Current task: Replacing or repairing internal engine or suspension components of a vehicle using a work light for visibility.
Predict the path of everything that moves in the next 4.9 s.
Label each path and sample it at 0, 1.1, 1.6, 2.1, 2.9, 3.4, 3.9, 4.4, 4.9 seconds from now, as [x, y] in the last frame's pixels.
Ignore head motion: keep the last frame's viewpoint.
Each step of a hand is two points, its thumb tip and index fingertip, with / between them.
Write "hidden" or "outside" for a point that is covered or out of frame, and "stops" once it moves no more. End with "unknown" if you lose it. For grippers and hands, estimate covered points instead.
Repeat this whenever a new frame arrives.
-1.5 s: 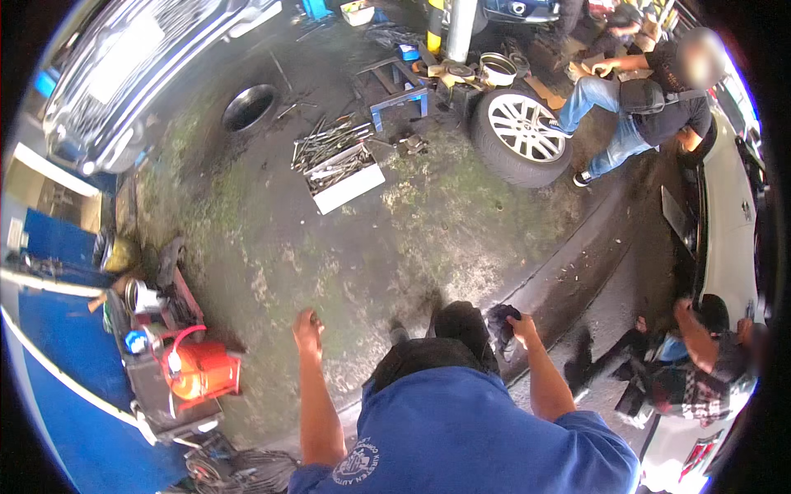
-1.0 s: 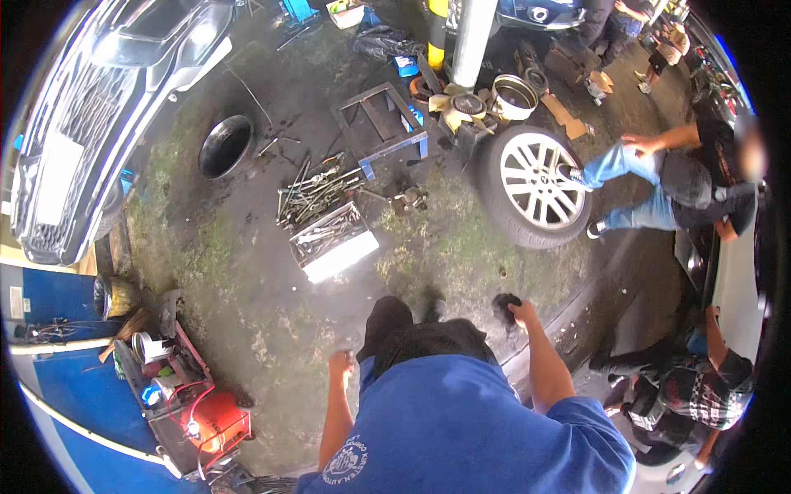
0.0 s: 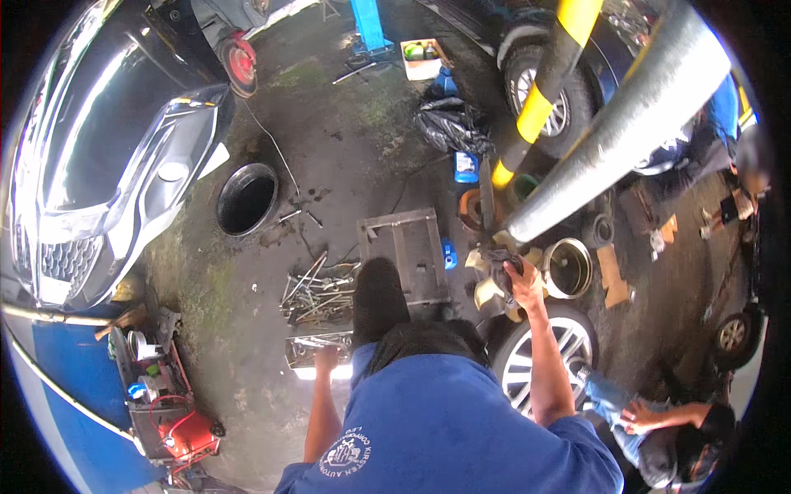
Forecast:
dark cloth rag: [504, 272] [376, 62] [294, 70] [304, 58] [302, 59] [296, 64] [286, 69] [289, 65] [289, 60]
left hand: [337, 348]/[338, 346] [333, 93]/[332, 98] [298, 72]/[293, 76] [306, 57]/[304, 64] [303, 58]/[301, 66] [298, 67]/[297, 74] [289, 72]/[289, 83] [286, 67]/[286, 80] [279, 67]/[286, 77]
right hand: [509, 266]/[512, 260] [370, 60]/[373, 60] [295, 62]/[288, 69] [304, 57]/[298, 62] [300, 58]/[295, 63] [299, 62]/[288, 69] [292, 63]/[280, 70] [292, 60]/[284, 64] [283, 54]/[277, 64]

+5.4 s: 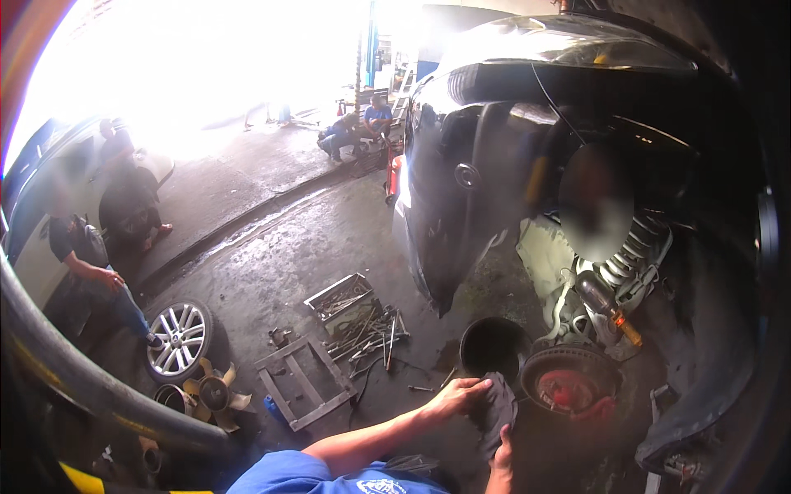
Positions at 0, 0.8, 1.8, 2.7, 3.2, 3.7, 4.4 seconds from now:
dark cloth rag: [497, 410] [555, 461] [644, 412] [596, 333] [596, 336] [563, 307] [507, 378]
left hand: [486, 380]/[484, 392] [548, 441]/[545, 435] [558, 432]/[548, 436] [441, 420]/[442, 414] [423, 384]/[428, 378] [413, 389]/[420, 389] [493, 354]/[502, 352]
right hand: [490, 433]/[494, 416] [564, 467]/[566, 437] [652, 411]/[659, 399] [600, 339]/[610, 319] [595, 341]/[604, 327] [575, 304]/[585, 289] [511, 362]/[512, 346]

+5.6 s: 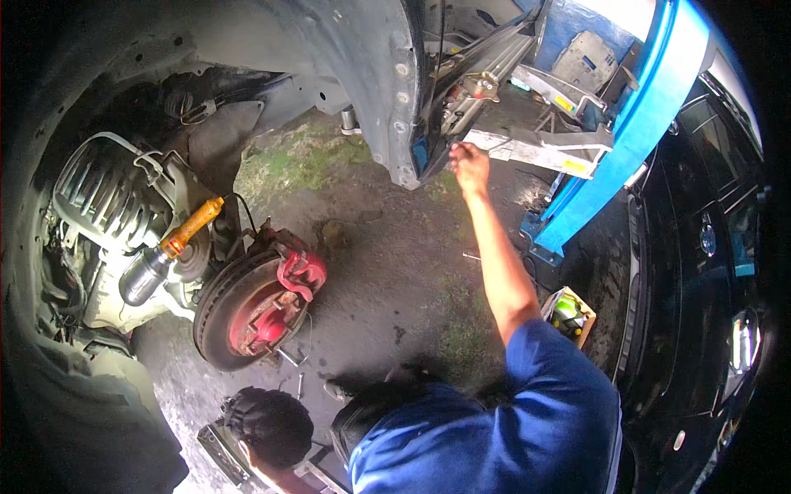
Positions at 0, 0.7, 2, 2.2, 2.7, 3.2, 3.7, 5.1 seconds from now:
dark cloth rag: [269, 425] [280, 446] [248, 455] [262, 476] [294, 492] [295, 477] [261, 444] [290, 463]
work light with orange handle and metal shade: [168, 251] [168, 251] [168, 251] [168, 251] [168, 235] [156, 241] [134, 263] [94, 264]
left hand: [240, 442]/[242, 427] [255, 469]/[257, 452] [225, 466]/[226, 462] [241, 487]/[245, 483] outside [270, 491]/[276, 490] [238, 451]/[234, 445] [265, 467]/[265, 463]
right hand: [453, 147]/[450, 144] [458, 136]/[462, 128] [229, 406]/[204, 394] [191, 281]/[171, 255] [206, 225]/[199, 199] [195, 235]/[191, 210] [173, 252]/[158, 223] [121, 251]/[115, 226]

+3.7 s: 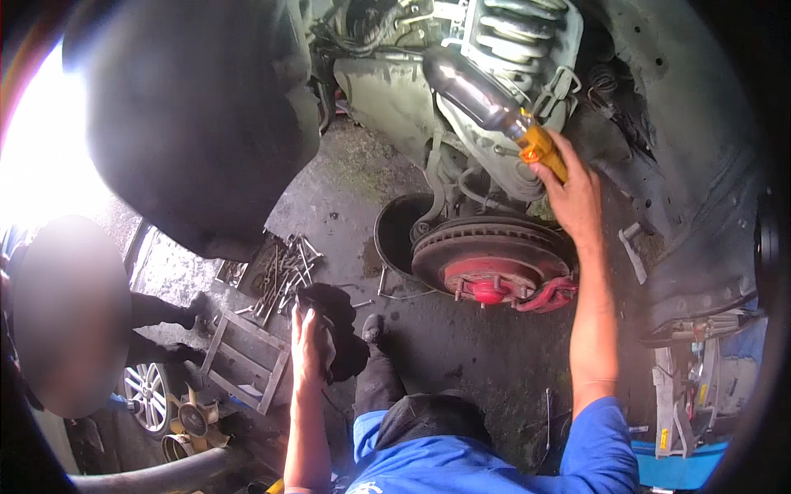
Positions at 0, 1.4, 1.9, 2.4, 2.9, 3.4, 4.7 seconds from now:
dark cloth rag: [334, 331] [325, 367] [343, 343] [338, 340] [342, 351] [354, 299] [377, 149]
work light with orange handle and metal shade: [498, 112] [435, 51] [432, 50] [438, 49] [443, 57] [424, 70] [437, 95]
left hand: [311, 312]/[308, 299] [307, 346]/[303, 337] [340, 329]/[317, 314] [322, 321]/[322, 310] [325, 332]/[325, 322] [316, 277]/[333, 270] [365, 147]/[368, 141]
right hand: [538, 161]/[554, 130] [479, 84]/[490, 63] [474, 84]/[483, 66] [478, 85]/[488, 69] [475, 91]/[487, 73] [461, 100]/[475, 82] [484, 131]/[504, 114]

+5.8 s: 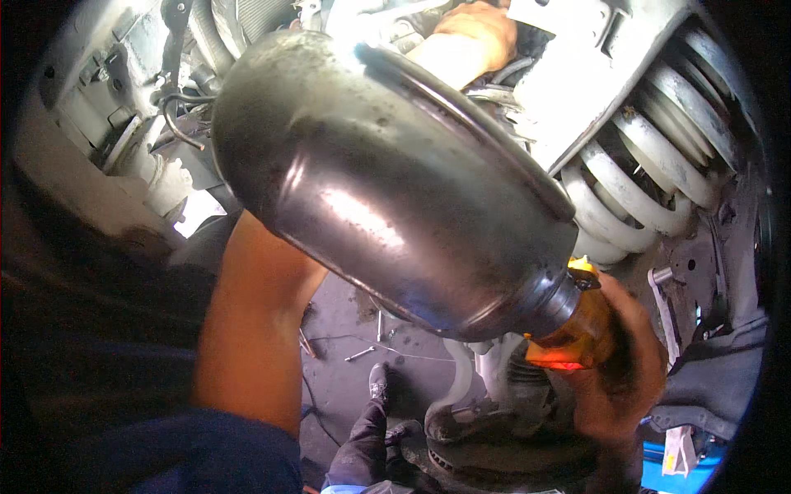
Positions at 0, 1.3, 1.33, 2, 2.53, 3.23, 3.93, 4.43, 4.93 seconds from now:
dark cloth rag: hidden [526, 44] [526, 44] [523, 44] [521, 44] [516, 35] [498, 22] stops
work light with orange handle and metal shade: [420, 210] [458, 203] [455, 204] [456, 201] [458, 198] [454, 207] stops
left hand: [478, 56]/[486, 29] [491, 70]/[499, 54] [491, 70]/[499, 54] [488, 73]/[497, 60] [492, 71]/[501, 63] [498, 68]/[502, 60] [494, 62]/[508, 46] [490, 72]/[498, 56] [489, 73]/[494, 57]
right hand: [556, 363]/[593, 277] [561, 350]/[603, 270] [561, 351]/[602, 272] [559, 351]/[601, 271] [567, 345]/[608, 269] [561, 342]/[603, 271] [559, 344]/[599, 267] [553, 350]/[594, 267] [557, 342]/[594, 269]

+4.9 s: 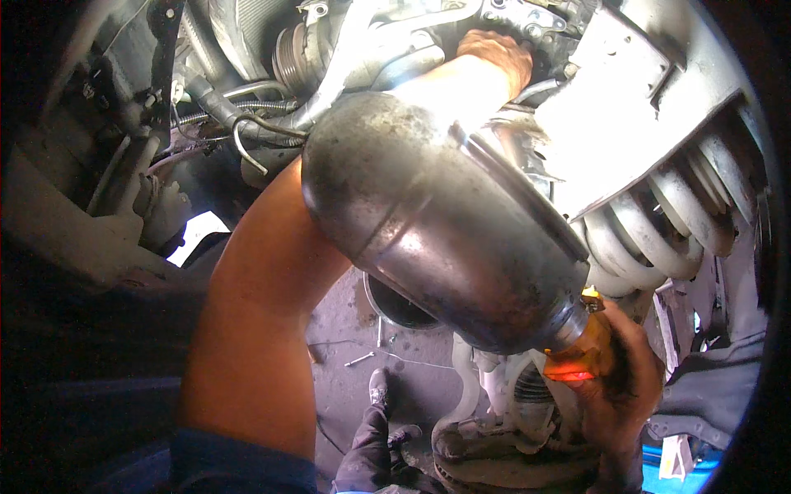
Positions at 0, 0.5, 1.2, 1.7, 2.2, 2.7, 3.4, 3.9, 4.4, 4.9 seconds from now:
dark cloth rag: [513, 32] [526, 36] [492, 97] [493, 93] [529, 57] [526, 47] hidden hidden hidden hidden

